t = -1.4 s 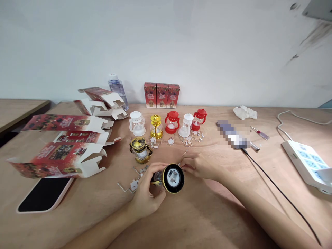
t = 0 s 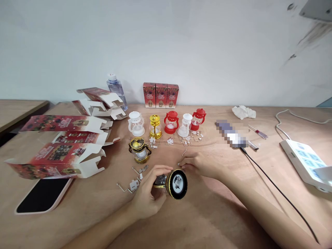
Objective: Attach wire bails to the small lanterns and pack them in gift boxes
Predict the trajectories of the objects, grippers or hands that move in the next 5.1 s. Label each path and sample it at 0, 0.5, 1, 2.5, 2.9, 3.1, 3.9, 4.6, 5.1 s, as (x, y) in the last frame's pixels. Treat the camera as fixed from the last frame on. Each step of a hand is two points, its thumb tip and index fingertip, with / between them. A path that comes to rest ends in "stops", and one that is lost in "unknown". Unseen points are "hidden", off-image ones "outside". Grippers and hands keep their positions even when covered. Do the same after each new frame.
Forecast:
black and gold lantern: (171, 183) (170, 182) (162, 175) (157, 175) (158, 176) (158, 176) (161, 183) (160, 177) (161, 178)
white battery cover: hidden hidden (201, 158) (201, 158) (201, 158) (201, 158) (201, 158) (200, 156) (194, 153)
left hand: (167, 190)/(171, 175) (167, 189)/(171, 175) (161, 182)/(160, 166) (161, 177)/(150, 168) (161, 178)/(151, 169) (161, 178)/(153, 169) (162, 181)/(157, 174) (159, 179)/(155, 171) (160, 179)/(155, 171)
right hand: (184, 165)/(179, 168) (180, 162)/(181, 164) (169, 161)/(161, 165) (190, 173)/(186, 178) (186, 171)/(184, 176) (182, 167)/(179, 169) (163, 184)/(179, 175) (204, 158)/(197, 153) (192, 153)/(198, 156)

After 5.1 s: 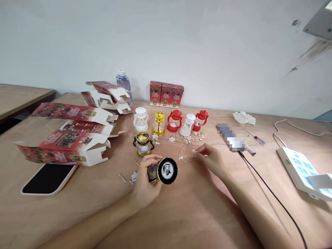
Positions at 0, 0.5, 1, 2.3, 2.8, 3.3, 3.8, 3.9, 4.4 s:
black and gold lantern: (163, 171) (163, 169) (162, 170) (162, 174) (161, 172) (163, 174) (164, 181) (166, 180) (163, 171)
white battery cover: (195, 151) (182, 156) (170, 167) (169, 173) (169, 171) (169, 172) (171, 180) (171, 180) (167, 171)
left hand: (161, 173)/(158, 164) (161, 172)/(160, 162) (162, 172)/(158, 163) (163, 175)/(158, 166) (164, 175)/(157, 165) (163, 175)/(159, 166) (165, 180)/(162, 174) (164, 180)/(162, 173) (162, 173)/(158, 165)
right hand: (193, 151)/(198, 155) (182, 153)/(182, 152) (177, 171)/(174, 173) (173, 182)/(172, 185) (178, 179)/(172, 183) (175, 180)/(170, 184) (167, 182)/(168, 169) (174, 168)/(173, 161) (178, 162)/(177, 159)

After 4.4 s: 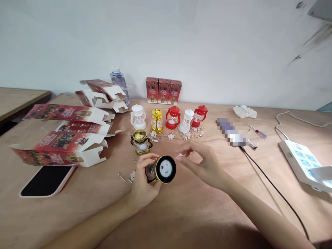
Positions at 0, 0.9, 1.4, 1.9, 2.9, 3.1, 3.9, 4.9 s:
small white plastic tab: (180, 155) (180, 155) (180, 155) (180, 155) (180, 155) (180, 155) hidden (178, 167)
right hand: (176, 160)/(175, 157) (171, 178)/(173, 166) (183, 153)/(182, 156) (183, 155)/(182, 158) (184, 157)/(183, 158) (184, 157)/(184, 158) (185, 157)/(183, 156) (183, 167)/(186, 174)

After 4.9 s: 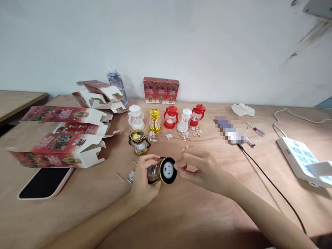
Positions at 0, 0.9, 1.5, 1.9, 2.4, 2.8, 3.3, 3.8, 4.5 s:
black and gold lantern: (162, 172) (161, 170) (162, 174) (163, 176) (162, 170) (163, 173) (171, 175) (164, 163) (162, 160)
thin wire bail: (186, 147) (186, 147) (186, 147) (186, 147) (186, 147) (187, 143) (188, 137) (187, 143) (181, 143)
white battery cover: (169, 170) (168, 168) (169, 174) (170, 175) (163, 161) (169, 161) hidden hidden hidden
small white plastic tab: (175, 166) (169, 163) (171, 171) (171, 171) hidden hidden hidden hidden hidden
left hand: (159, 171)/(159, 164) (159, 170)/(158, 163) (161, 173)/(160, 166) (161, 174)/(161, 169) (169, 180)/(160, 163) (164, 183)/(159, 160) (167, 180)/(160, 159) (153, 155)/(158, 161) (154, 163)/(153, 157)
right hand: (181, 166)/(183, 173) (172, 165)/(172, 170) (173, 170)/(172, 174) (172, 168)/(174, 171) (191, 157)/(187, 158) (190, 154)/(181, 152) (195, 146)/(185, 139) (191, 145)/(190, 142) (185, 137)/(179, 141)

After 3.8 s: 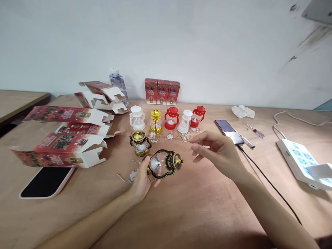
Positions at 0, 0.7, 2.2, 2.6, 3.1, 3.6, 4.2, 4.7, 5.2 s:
black and gold lantern: (164, 164) (163, 160) (165, 165) (165, 165) (167, 164) (165, 158) (191, 160) (203, 162) (203, 162)
red gift box: (58, 149) (58, 149) (58, 149) (58, 149) (58, 149) (58, 149) (58, 149) (65, 147) (162, 159)
thin wire bail: (189, 143) (183, 144) (181, 148) (181, 148) (183, 144) (180, 146) hidden hidden hidden
left hand: (154, 156)/(159, 162) (155, 163)/(154, 158) (156, 168)/(160, 158) (157, 169)/(160, 160) (159, 168)/(159, 162) (160, 161)/(157, 153) (155, 182)/(153, 160) (88, 151)/(88, 134) (158, 182)/(164, 157)
right hand: (192, 145)/(191, 142) (186, 138)/(180, 141) (180, 145)/(182, 153) (179, 144)/(181, 152) (177, 142)/(179, 148) (192, 149)/(185, 150) (184, 147)/(185, 144) (190, 145)/(192, 135) (189, 188)/(197, 148)

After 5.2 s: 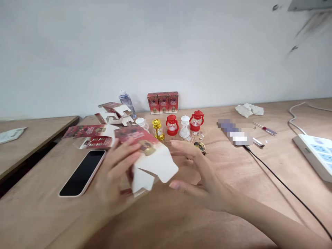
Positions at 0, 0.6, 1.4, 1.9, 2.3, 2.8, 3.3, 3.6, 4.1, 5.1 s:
red gift box: (144, 156) (179, 140) (171, 148) (169, 149) (166, 156) (170, 155) (164, 148) (166, 152) (168, 152) (170, 152)
left hand: (154, 180)/(150, 156) (182, 157)/(188, 154) (177, 157)/(175, 145) (169, 146)/(165, 141) (178, 154)/(172, 146) (184, 162)/(181, 148) (174, 145)/(175, 145) (180, 150)/(179, 149) (184, 167)/(181, 134) (186, 168)/(185, 142)
right hand: (173, 181)/(172, 147) (192, 148)/(189, 142) (193, 144)/(189, 134) (192, 149)/(189, 150) (182, 161)/(182, 144) (192, 154)/(186, 146) (181, 137)/(172, 139) (174, 145)/(178, 146) (177, 146)/(188, 145) (175, 149)/(176, 138)

